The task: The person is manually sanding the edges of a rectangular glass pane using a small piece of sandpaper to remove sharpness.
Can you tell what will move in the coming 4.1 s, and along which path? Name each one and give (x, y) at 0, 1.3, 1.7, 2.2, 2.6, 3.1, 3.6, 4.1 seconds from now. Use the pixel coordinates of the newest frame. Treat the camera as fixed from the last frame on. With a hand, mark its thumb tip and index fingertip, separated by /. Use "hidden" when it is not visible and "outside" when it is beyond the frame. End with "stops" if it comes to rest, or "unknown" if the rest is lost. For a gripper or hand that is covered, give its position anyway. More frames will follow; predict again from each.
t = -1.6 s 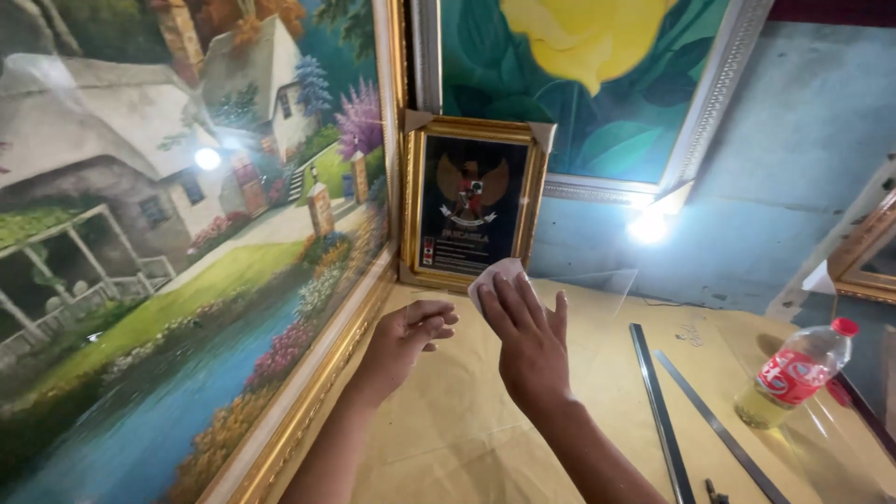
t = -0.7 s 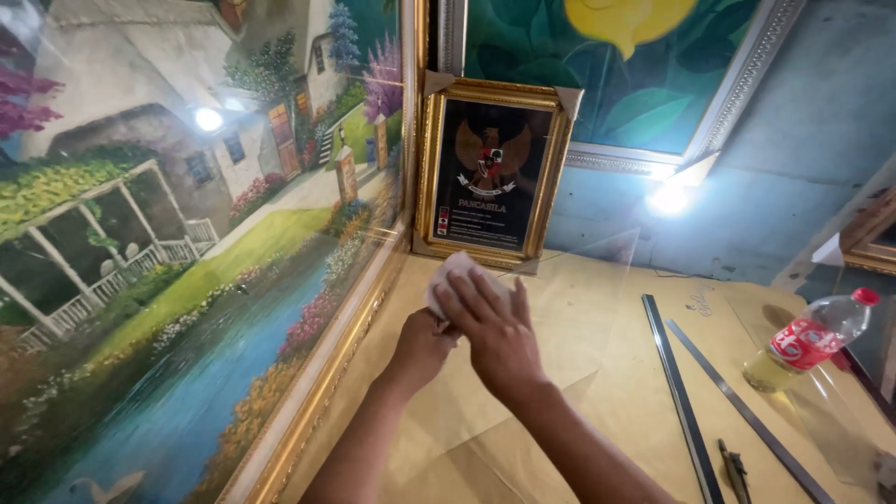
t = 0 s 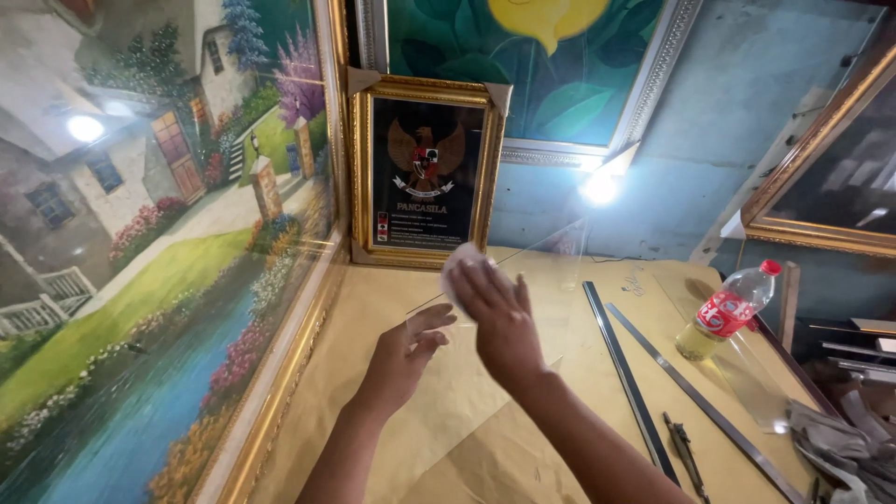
clear rectangular glass pane: (493, 340) (518, 327) (524, 323) (527, 333) (519, 336) (518, 333) (532, 337) (537, 339)
small pale piece of sandpaper: (465, 272) (591, 215) (567, 221) (581, 223) (516, 246) (447, 290) (476, 276) (514, 266)
left hand: (439, 339)/(448, 308) (464, 330)/(469, 301) (465, 329)/(471, 299) (471, 332)/(478, 301) (468, 335)/(478, 297) (470, 337)/(475, 321) (474, 336)/(475, 321) (477, 331)/(493, 301)
right hand: (487, 317)/(448, 273) (609, 257)/(568, 216) (593, 249)/(557, 222) (606, 258)/(559, 222) (536, 287)/(502, 251) (444, 335)/(423, 310) (494, 315)/(459, 284) (538, 304)/(496, 277)

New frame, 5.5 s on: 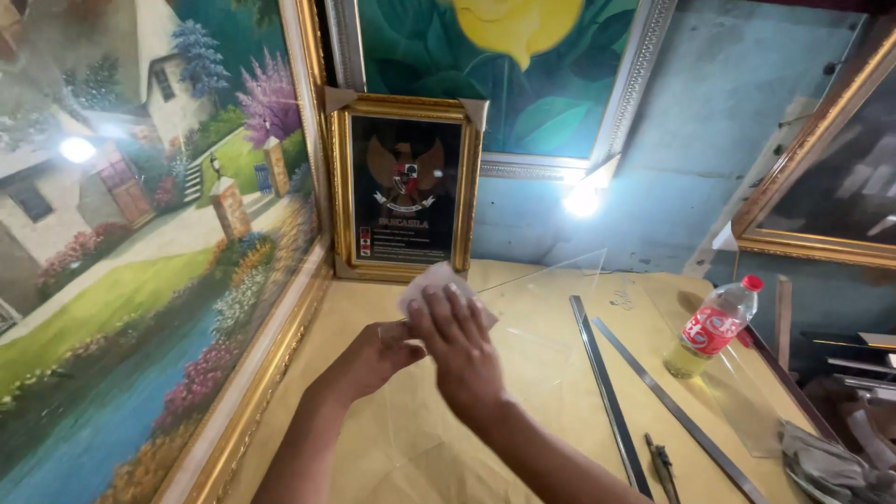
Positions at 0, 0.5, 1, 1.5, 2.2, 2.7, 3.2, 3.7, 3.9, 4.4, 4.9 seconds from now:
clear rectangular glass pane: (490, 358) (490, 364) (490, 365) (501, 367) (486, 370) (489, 359) (514, 359) (582, 286) (558, 301) (497, 339) (481, 344)
small pale piece of sandpaper: (437, 293) (457, 295) (415, 303) (576, 256) (609, 395) (592, 413) (601, 415) (596, 418) (606, 390) (439, 273) (459, 256)
left hand: (422, 349)/(434, 342) (428, 357)/(446, 325) (429, 354)/(436, 338) (433, 352)/(449, 326) (427, 350)/(449, 324) (490, 322)/(499, 303) (585, 280)/(575, 284) (550, 227)/(545, 231) (522, 260)/(525, 264) (449, 328)/(444, 328) (433, 338)/(446, 310)
right hand: (449, 341)/(415, 304) (463, 338)/(431, 300) (430, 348)/(387, 320) (602, 300)/(565, 255) (617, 420)/(614, 390) (602, 442)/(589, 396) (614, 449)/(603, 404) (603, 408)/(597, 367) (610, 417)/(610, 376) (477, 314)/(423, 280) (486, 299)/(447, 253)

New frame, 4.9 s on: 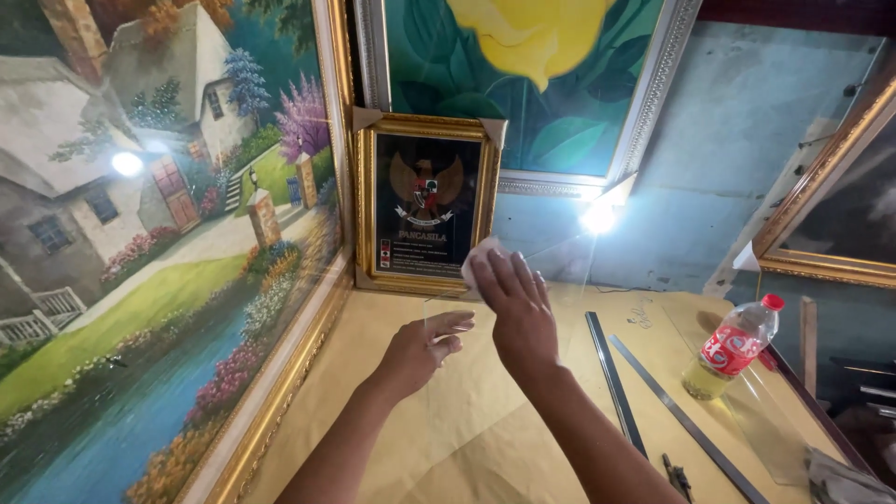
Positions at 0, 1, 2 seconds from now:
clear rectangular glass pane: (504, 350) (518, 331) (506, 341)
small pale piece of sandpaper: (484, 265) (584, 218) (425, 311)
left hand: (458, 343)/(471, 316) (466, 337)/(479, 309) (447, 330)/(456, 306)
right hand: (510, 306)/(473, 261) (584, 234)/(567, 214) (617, 314)/(604, 268)

